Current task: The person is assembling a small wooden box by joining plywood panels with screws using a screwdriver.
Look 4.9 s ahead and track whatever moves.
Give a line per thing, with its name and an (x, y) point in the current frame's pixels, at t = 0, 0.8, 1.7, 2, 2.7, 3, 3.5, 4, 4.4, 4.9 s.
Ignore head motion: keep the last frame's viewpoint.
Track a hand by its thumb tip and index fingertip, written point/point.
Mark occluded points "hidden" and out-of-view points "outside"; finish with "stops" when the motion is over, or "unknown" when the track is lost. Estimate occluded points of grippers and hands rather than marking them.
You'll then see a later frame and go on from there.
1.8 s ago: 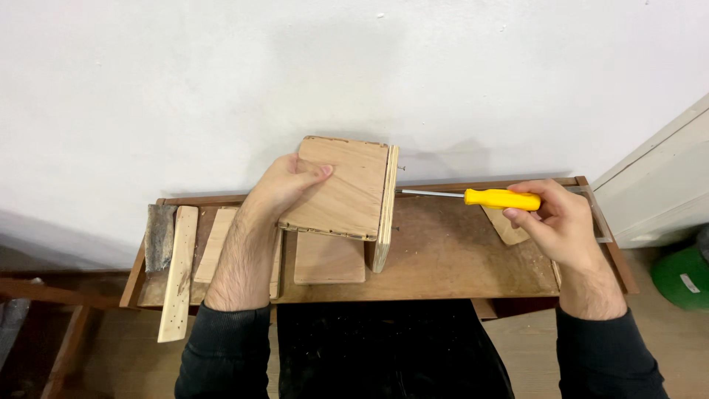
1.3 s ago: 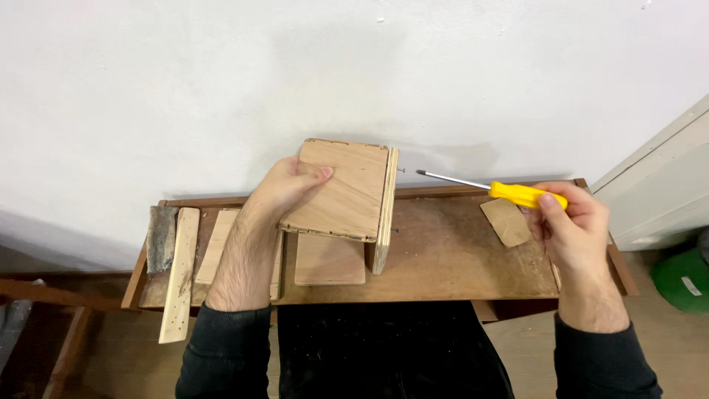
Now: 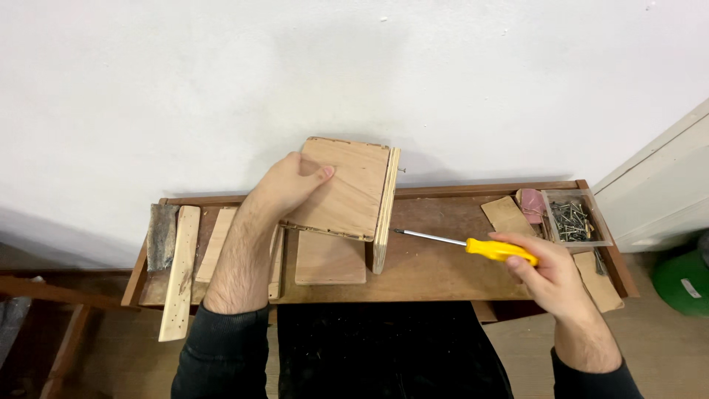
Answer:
left hand: (331, 169)/(308, 165) (369, 171)/(316, 164) (371, 171)/(316, 162) (372, 171)/(323, 162) (369, 171)/(315, 164) (368, 172)/(320, 164) (364, 171)/(312, 163) stops
right hand: (508, 257)/(493, 238) (504, 285)/(508, 256) (508, 281)/(517, 252) (513, 281)/(517, 253) (517, 273)/(522, 245) (513, 274)/(519, 252) (508, 273)/(510, 250) (509, 266)/(513, 240) (511, 254)/(503, 252) (509, 251)/(505, 260)

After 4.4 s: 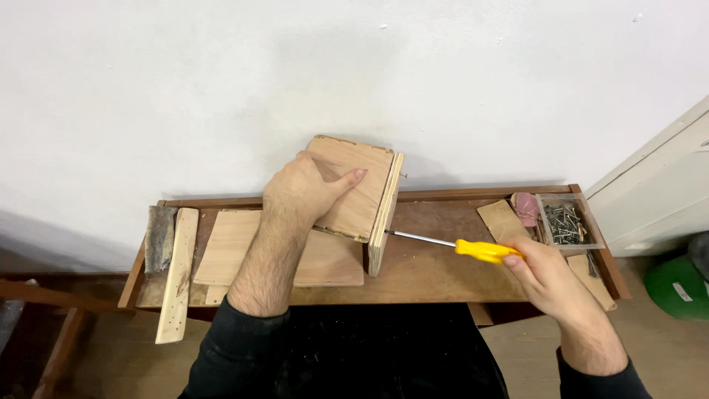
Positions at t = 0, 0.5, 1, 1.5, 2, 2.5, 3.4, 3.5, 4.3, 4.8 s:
yellow-handled screwdriver: (461, 246) (460, 244) (464, 250) (462, 251) (462, 253) (484, 242) (480, 205) (480, 205) (448, 164) (447, 168)
L-shaped plywood panel assembly: (354, 197) (352, 197) (353, 197) (354, 197) (355, 197) (356, 197) (357, 196) (358, 195) (377, 206) (377, 216)
left hand: (363, 173)/(309, 167) (361, 171)/(308, 167) (364, 172)/(311, 167) (364, 173)/(311, 167) (366, 172)/(312, 166) (368, 168)/(312, 171) (368, 168)/(313, 166) (367, 167)/(312, 158) (397, 180)/(360, 133) (430, 171)/(400, 165)
right hand: (506, 255)/(498, 253) (505, 251)/(500, 261) (502, 265)/(505, 267) (497, 269)/(493, 261) (488, 270)/(494, 254) (516, 251)/(510, 247) (502, 216)/(504, 206) (503, 215)/(505, 206) (471, 181)/(450, 180) (464, 189)/(443, 185)

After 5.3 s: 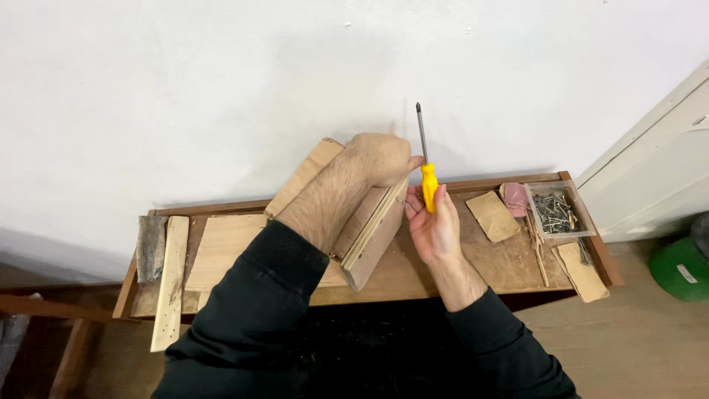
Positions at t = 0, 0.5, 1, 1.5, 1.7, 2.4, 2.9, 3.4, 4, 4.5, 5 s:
yellow-handled screwdriver: (428, 166) (431, 166) (431, 165) (496, 191) (499, 226) (484, 235) (487, 226) (468, 234) (473, 235) (475, 230) (474, 226)
left hand: (423, 159)/(398, 166) (417, 167)/(405, 175) (411, 168)/(405, 176) (395, 169)/(399, 181) (398, 168)/(399, 178) (389, 171)/(394, 180) (393, 171)/(399, 180) (398, 165)/(394, 178) (391, 169)/(397, 178) (392, 168)/(397, 177) (386, 168)/(392, 176)
right hand: (444, 185)/(425, 183) (450, 185)/(429, 183) (450, 184)/(429, 182) (523, 210)/(520, 198) (520, 238)/(525, 225) (507, 247)/(509, 234) (511, 241)/(519, 224) (493, 256)/(502, 233) (497, 263)/(512, 241) (505, 257)/(515, 235) (503, 253)/(514, 232)

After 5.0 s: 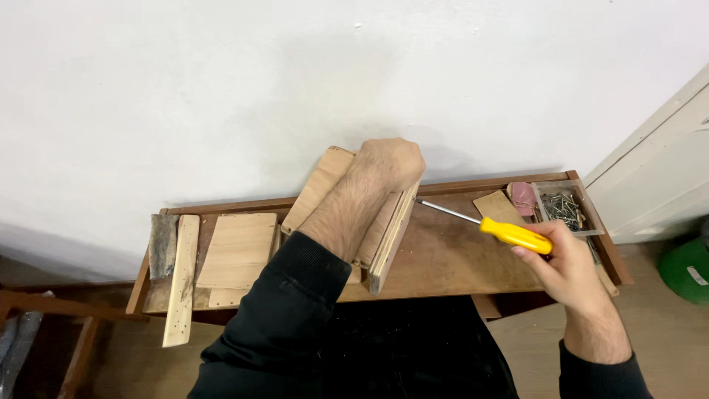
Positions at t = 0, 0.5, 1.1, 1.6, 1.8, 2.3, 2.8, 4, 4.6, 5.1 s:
yellow-handled screwdriver: (486, 225) (492, 225) (489, 222) (491, 223) (490, 228) (482, 225) (482, 224) (451, 245) hidden hidden
L-shaped plywood panel assembly: (373, 221) (376, 221) (375, 220) (378, 219) (379, 220) (374, 220) (373, 221) (369, 232) (375, 224) (424, 220)
left hand: (399, 167)/(405, 174) (403, 169)/(410, 178) (405, 166)/(409, 173) (403, 169)/(409, 178) (404, 171)/(411, 179) (399, 167)/(404, 176) (399, 167)/(405, 174) (379, 146)/(368, 162) (355, 142)/(358, 165) (334, 251)/(330, 212)
right hand: (516, 252)/(527, 231) (527, 252)/(536, 228) (525, 238)/(522, 226) (524, 244)/(531, 223) (532, 235)/(529, 259) (523, 236)/(516, 245) (518, 240)/(519, 229) (468, 264)/(480, 252) (449, 255)/(455, 239) (470, 244)/(483, 236)

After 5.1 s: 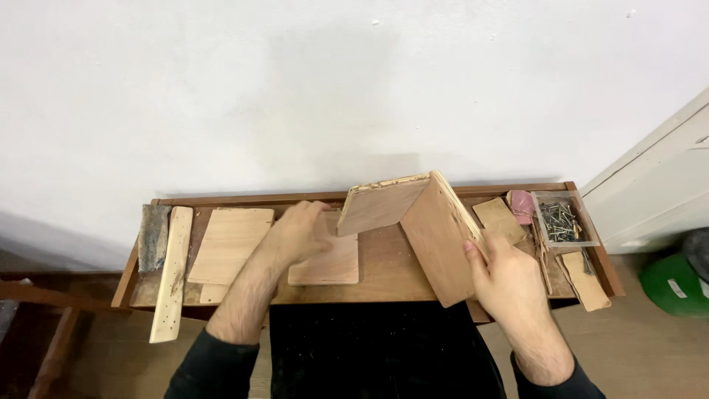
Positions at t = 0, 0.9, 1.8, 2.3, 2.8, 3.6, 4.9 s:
L-shaped plywood panel assembly: (421, 222) (401, 218) (434, 211) (438, 216) (435, 212) (416, 219) (412, 223)
left hand: (329, 250)/(327, 210) (347, 253)/(297, 219) (385, 240)/(356, 198) (360, 271)/(346, 244) (470, 282)/(447, 229) (433, 281)/(421, 250) (427, 289)/(414, 259)
right hand: (467, 248)/(480, 240) (427, 272)/(424, 237) (437, 280)/(477, 239) (528, 267)/(535, 265) (558, 225)/(563, 219) (561, 198)/(565, 207) (450, 206)/(448, 204)

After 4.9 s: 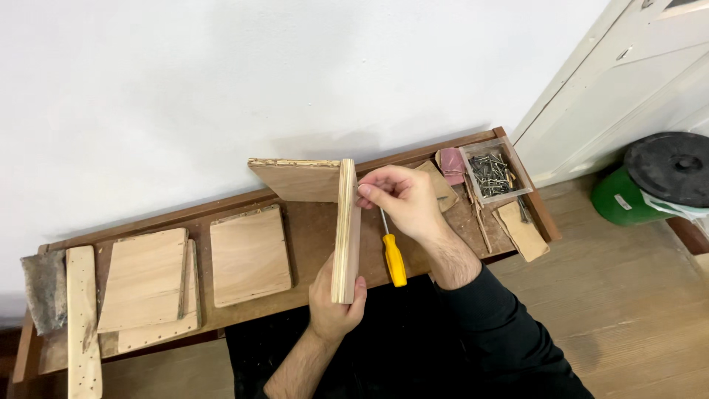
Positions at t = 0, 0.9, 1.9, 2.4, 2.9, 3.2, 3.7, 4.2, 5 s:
dark metal screw: (442, 198) (442, 198) (368, 259) (351, 273) (350, 273) (351, 265) stops
right hand: (360, 190)/(359, 187) (413, 177)/(416, 174) (373, 260)/(377, 257) (351, 273)/(354, 267) (348, 276)/(355, 260) (371, 258)/(371, 240) (492, 173)/(484, 174) (489, 173)/(485, 177) (379, 230)/(380, 224)

